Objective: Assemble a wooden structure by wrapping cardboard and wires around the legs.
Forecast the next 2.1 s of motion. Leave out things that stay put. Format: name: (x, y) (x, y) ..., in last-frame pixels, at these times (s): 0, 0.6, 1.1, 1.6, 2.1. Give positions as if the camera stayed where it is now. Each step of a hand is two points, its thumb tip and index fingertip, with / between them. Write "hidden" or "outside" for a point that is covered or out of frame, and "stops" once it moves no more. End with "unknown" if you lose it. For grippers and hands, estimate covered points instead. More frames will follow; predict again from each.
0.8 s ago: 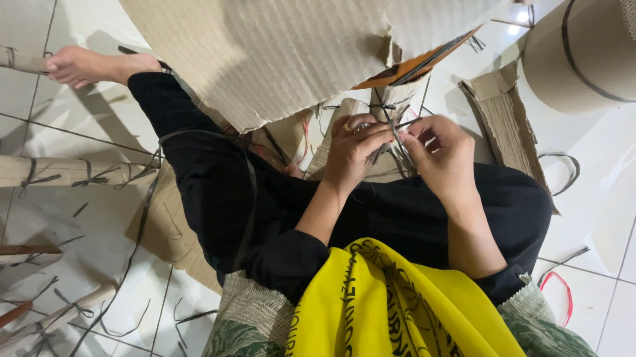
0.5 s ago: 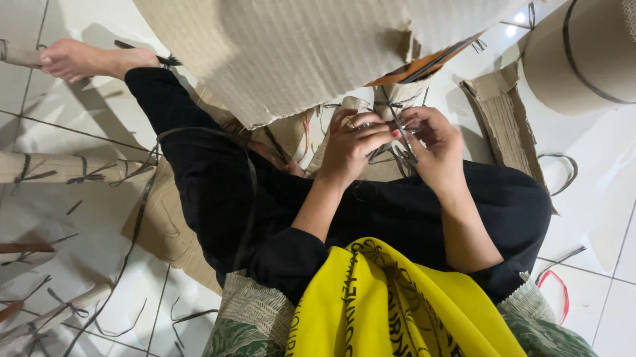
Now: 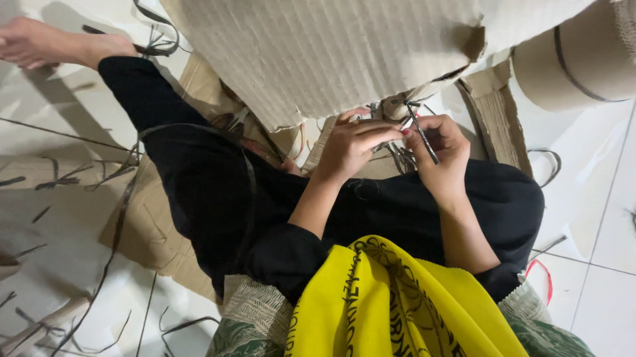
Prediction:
cardboard-wrapped wooden structure: (363, 54) (380, 64) (372, 59) stops
black tying string: (399, 142) (392, 137) (384, 138) (385, 139) (390, 133)
left hand: (387, 131)/(402, 133) (398, 121)/(396, 109) (371, 124)/(372, 133) (376, 129)/(382, 134) (365, 113)/(373, 121)
right hand: (403, 131)/(412, 129) (394, 133)/(386, 132) (392, 135)/(390, 138) (390, 132)/(396, 137) (403, 127)/(409, 136)

